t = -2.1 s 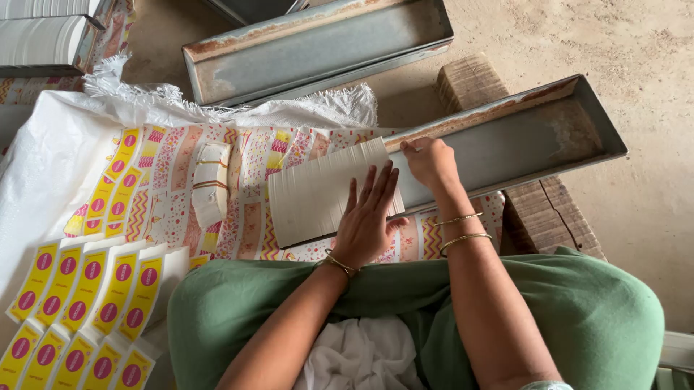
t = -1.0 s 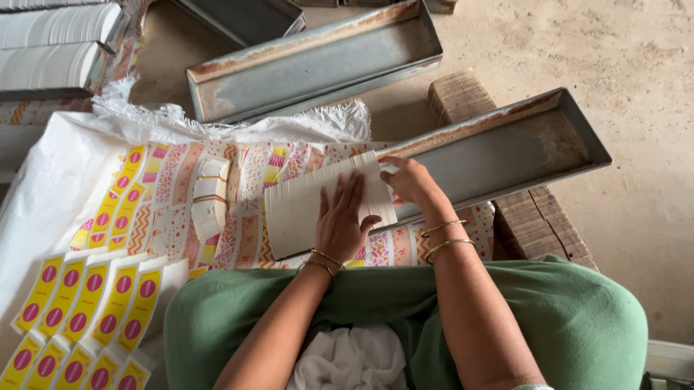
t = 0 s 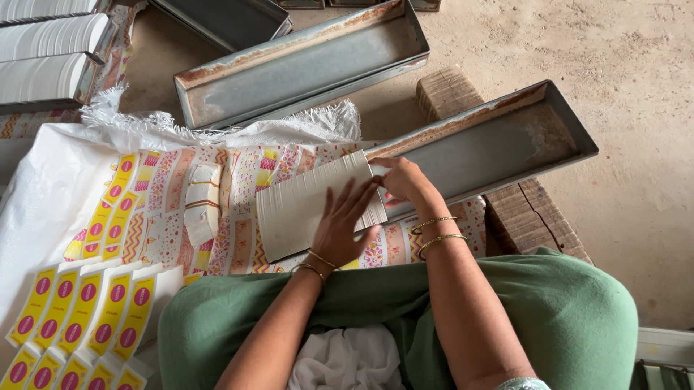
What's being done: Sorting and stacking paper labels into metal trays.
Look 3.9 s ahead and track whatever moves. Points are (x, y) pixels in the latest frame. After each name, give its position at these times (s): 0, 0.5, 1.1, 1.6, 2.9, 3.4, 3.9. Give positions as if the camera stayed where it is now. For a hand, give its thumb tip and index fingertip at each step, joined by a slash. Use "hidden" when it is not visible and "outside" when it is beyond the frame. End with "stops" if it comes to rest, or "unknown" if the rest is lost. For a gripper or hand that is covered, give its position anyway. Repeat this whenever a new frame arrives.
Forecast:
left hand: (379, 227)/(375, 183) (384, 223)/(379, 180) (354, 241)/(365, 217) (367, 197)/(356, 164) (341, 227)/(333, 194) (109, 384)/(77, 376) outside
right hand: (376, 179)/(367, 162) (378, 172)/(370, 161) (376, 176)/(369, 159) (383, 183)/(366, 156) (390, 196)/(378, 168) unknown

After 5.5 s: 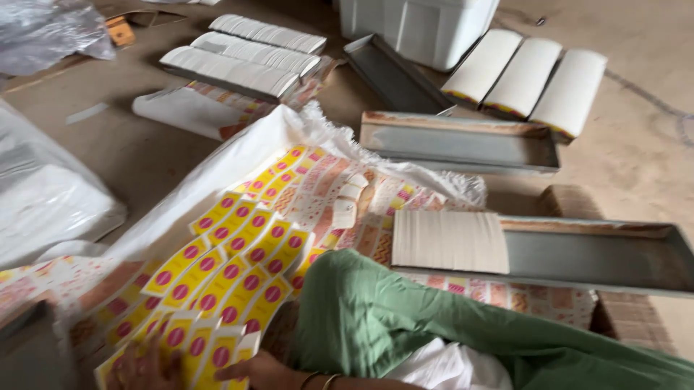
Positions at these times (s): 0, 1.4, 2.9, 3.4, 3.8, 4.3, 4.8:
thick bunch of yellow and pink paper labels: (186, 355) (365, 342) (356, 338) (369, 337) (385, 325) (388, 315) (412, 321)
left hand: (181, 354)/(156, 336) (343, 341)/(339, 314) (345, 336)/(345, 330) (359, 330)/(359, 317) (378, 323)/(375, 309) (360, 301)/(357, 284) (415, 295)/(404, 290)
right hand: (219, 377)/(211, 358) (406, 339)/(399, 335) (395, 317)/(397, 305) (397, 318)/(386, 322) (414, 313)/(405, 308) (447, 295)/(438, 297) (424, 302)/(417, 296)

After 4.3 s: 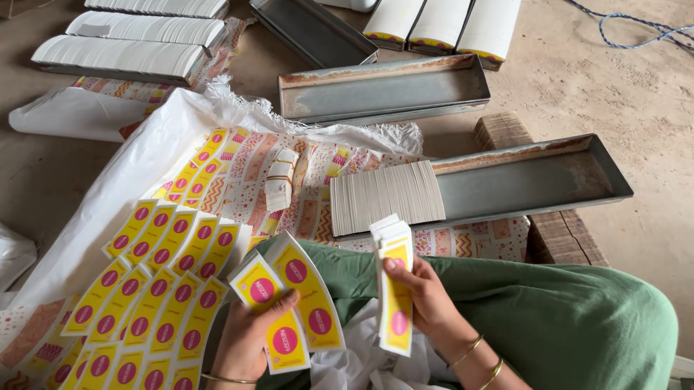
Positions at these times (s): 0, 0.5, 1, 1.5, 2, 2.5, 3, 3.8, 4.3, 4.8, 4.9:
thick bunch of yellow and pink paper labels: (331, 301) (359, 299) (373, 289) (363, 301) (354, 316) (273, 319) (275, 324) (302, 311) (293, 314) (267, 317) (270, 318)
left hand: (295, 297)/(294, 278) (356, 274)/(346, 270) (365, 257)/(363, 249) (343, 272)/(345, 278) (318, 302)/(301, 267) (190, 381)/(197, 330) (220, 374)/(226, 322) (279, 285)/(269, 271) (276, 290)/(262, 266) (199, 355)/(215, 316) (196, 358)/(213, 317)
right hand: (389, 265)/(382, 268) (369, 277)/(364, 271) (394, 258)/(377, 258) (393, 268)/(378, 271) (343, 312)/(341, 287) (296, 325)/(277, 295) (298, 328)/(275, 299) (350, 268)/(303, 266) (277, 356)/(273, 283) (286, 323)/(272, 295) (288, 322)/(274, 295)

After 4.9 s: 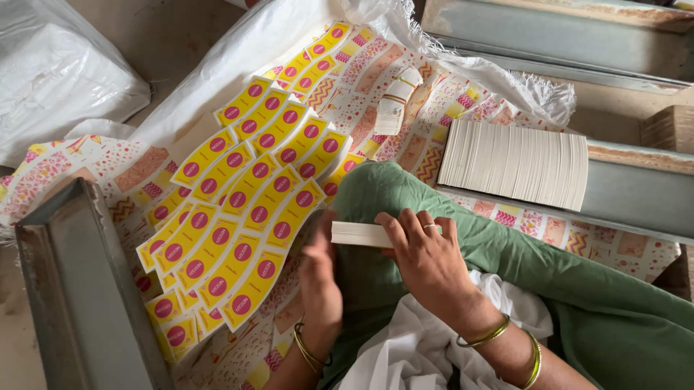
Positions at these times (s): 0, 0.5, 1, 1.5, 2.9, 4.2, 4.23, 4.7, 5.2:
thick bunch of yellow and pink paper labels: (371, 235) (370, 234) (401, 233) (375, 234) (595, 161) hidden hidden hidden hidden
left hand: (295, 246)/(308, 214) (338, 224)/(330, 183) (384, 198)/(380, 180) (362, 228)/(355, 187) (569, 149)/(578, 128) (492, 147)/(484, 125) (461, 148)/(453, 128) (277, 274)/(252, 243) (229, 231)/(205, 205)
right hand: (386, 245)/(381, 214) (386, 243)/(381, 215) (488, 208)/(435, 179) (396, 252)/(401, 219) (588, 160)/(611, 161) unknown

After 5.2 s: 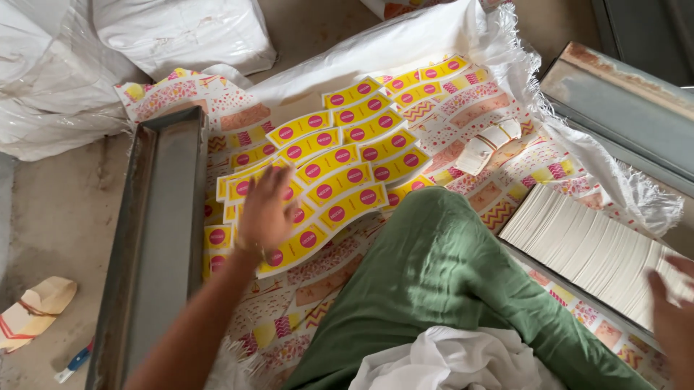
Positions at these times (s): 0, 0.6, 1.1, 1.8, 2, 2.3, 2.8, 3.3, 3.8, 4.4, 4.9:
thin bunch of yellow and pink paper labels: (306, 136) (308, 128) (312, 133) (315, 134) (311, 133) (312, 129) (311, 132) (301, 126) (305, 128) (316, 111) (320, 110)
left hand: (301, 197)/(291, 167) (315, 133)/(303, 111) (322, 132)/(314, 110) (321, 145)/(341, 129) (325, 141)/(336, 123) (325, 129)/(336, 101) (315, 143)/(299, 128) (304, 137)/(294, 123) (309, 136)/(305, 113) (324, 117)/(320, 97) (319, 176)/(287, 150)
right hand: (629, 262)/(645, 250) (325, 191)/(331, 159) (323, 191)/(331, 156) (325, 189)/(332, 155) (326, 187)/(333, 153) (327, 187)/(335, 153) (327, 186)/(335, 153) (330, 185)/(338, 155) (324, 170)/(339, 138) (310, 127)/(314, 123) (318, 116)/(320, 116)

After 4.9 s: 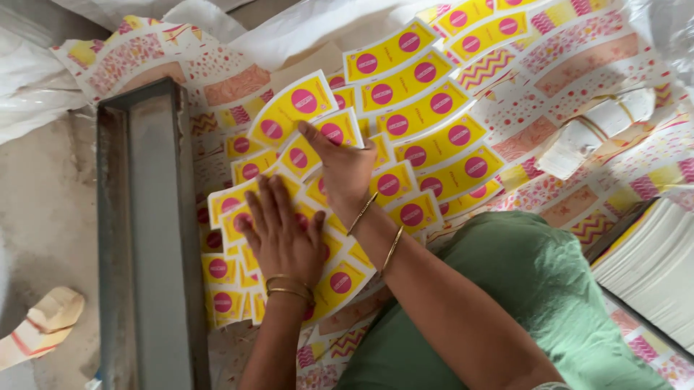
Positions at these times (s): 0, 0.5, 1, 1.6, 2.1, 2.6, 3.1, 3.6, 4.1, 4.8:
thin bunch of yellow and pink paper labels: (306, 125) (301, 120) (299, 118) (413, 251) outside outside outside outside outside outside
left hand: (318, 212)/(267, 179) (320, 204)/(271, 173) (320, 203)/(274, 174) (328, 245)/(285, 205) outside outside outside (402, 388)/(413, 310) (401, 380)/(410, 315) (512, 350)/(520, 304)
right hand: (306, 130)/(310, 125) (297, 125)/(299, 112) (315, 111)/(318, 106) (429, 237)/(428, 215) outside outside outside outside outside outside

